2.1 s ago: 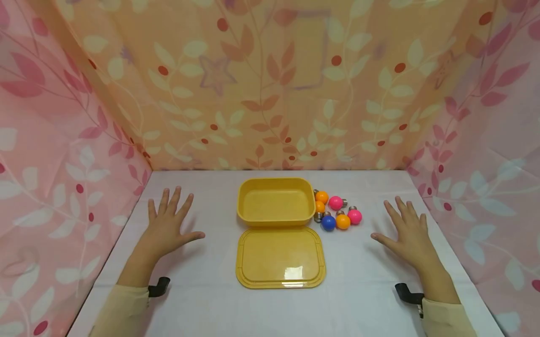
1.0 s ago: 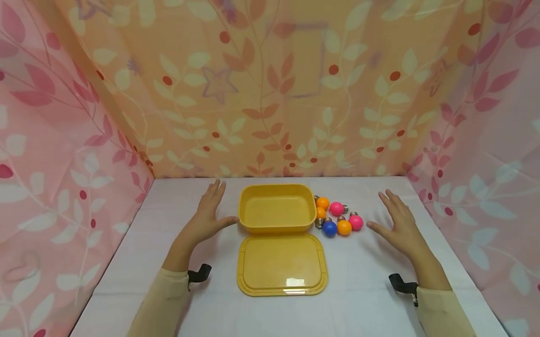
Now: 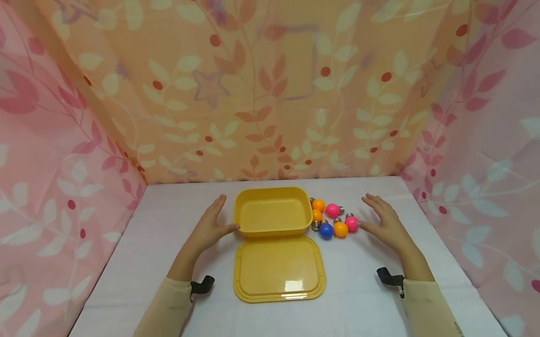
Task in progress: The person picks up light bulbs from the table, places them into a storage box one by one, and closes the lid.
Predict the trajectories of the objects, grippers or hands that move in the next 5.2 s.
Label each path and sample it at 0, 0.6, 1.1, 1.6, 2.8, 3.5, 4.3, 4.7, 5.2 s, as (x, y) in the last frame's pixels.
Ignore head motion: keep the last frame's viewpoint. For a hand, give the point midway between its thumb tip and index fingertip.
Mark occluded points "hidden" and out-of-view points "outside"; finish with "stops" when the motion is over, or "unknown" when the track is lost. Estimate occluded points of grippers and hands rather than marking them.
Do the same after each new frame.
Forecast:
pink light bulb: (352, 224) (352, 224) (352, 224) (353, 222) (346, 206) (322, 192) (281, 190) (266, 192) (253, 196)
left hand: (231, 211) (234, 216) (237, 219) stops
right hand: (360, 211) (355, 220) (352, 222) (351, 224) (347, 207) (323, 193) (281, 191) (265, 192) (251, 197)

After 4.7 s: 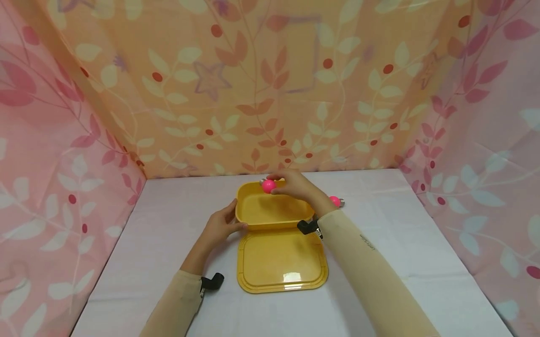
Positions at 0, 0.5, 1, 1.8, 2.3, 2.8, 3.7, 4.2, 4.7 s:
pink light bulb: (268, 185) (256, 190) (249, 198) (247, 209) stops
right hand: (267, 186) (253, 191) (246, 199) (251, 196) (271, 203) (296, 214) (337, 224) (346, 223) (347, 224)

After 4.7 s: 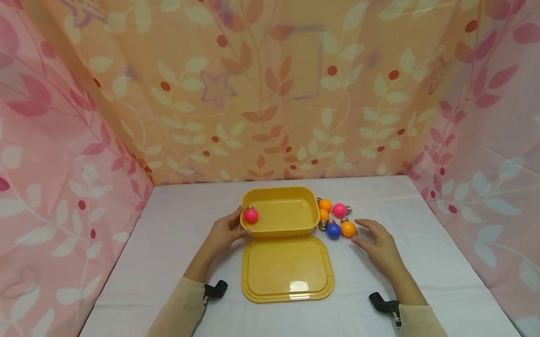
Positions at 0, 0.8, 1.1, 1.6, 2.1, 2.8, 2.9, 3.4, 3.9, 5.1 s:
orange light bulb: (348, 228) (348, 228) (348, 228) (349, 228) (351, 227) (353, 222) (352, 222) (343, 216) (327, 206) (294, 195)
right hand: (353, 231) (350, 230) (350, 230) (352, 230) (353, 229) (356, 225) (355, 226) (345, 218) (330, 209) (293, 195)

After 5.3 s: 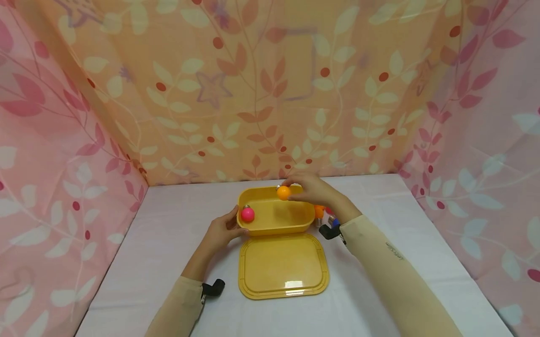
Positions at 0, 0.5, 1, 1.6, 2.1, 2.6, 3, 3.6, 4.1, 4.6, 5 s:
orange light bulb: (284, 192) (274, 193) (264, 197) (257, 204) (259, 210) stops
right hand: (283, 194) (273, 195) (263, 198) (256, 204) (258, 206) (279, 206) (309, 211) (333, 204) (339, 205) (339, 214) (338, 222)

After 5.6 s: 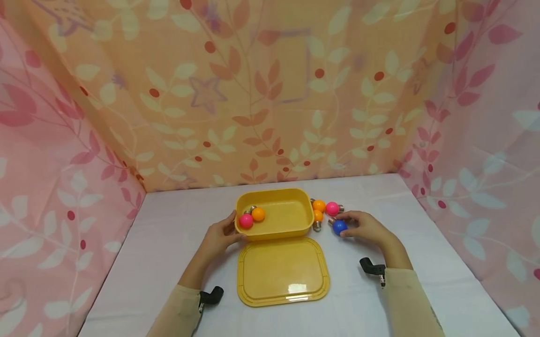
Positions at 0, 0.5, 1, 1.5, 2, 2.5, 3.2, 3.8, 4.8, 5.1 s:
blue light bulb: (339, 227) (340, 226) (341, 221) (339, 213) (332, 209) (320, 203) (298, 195) (281, 196) (272, 202) (270, 204)
right hand: (336, 228) (337, 227) (338, 222) (337, 214) (331, 209) (319, 205) (295, 196) (279, 197) (269, 202) (268, 205)

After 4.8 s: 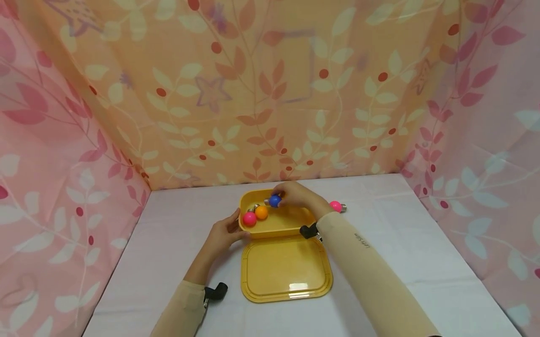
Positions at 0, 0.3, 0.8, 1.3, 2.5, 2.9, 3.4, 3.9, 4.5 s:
right hand: (273, 201) (271, 203) (271, 203) (280, 199) (316, 204) (326, 202) (340, 200) (343, 205) (342, 209)

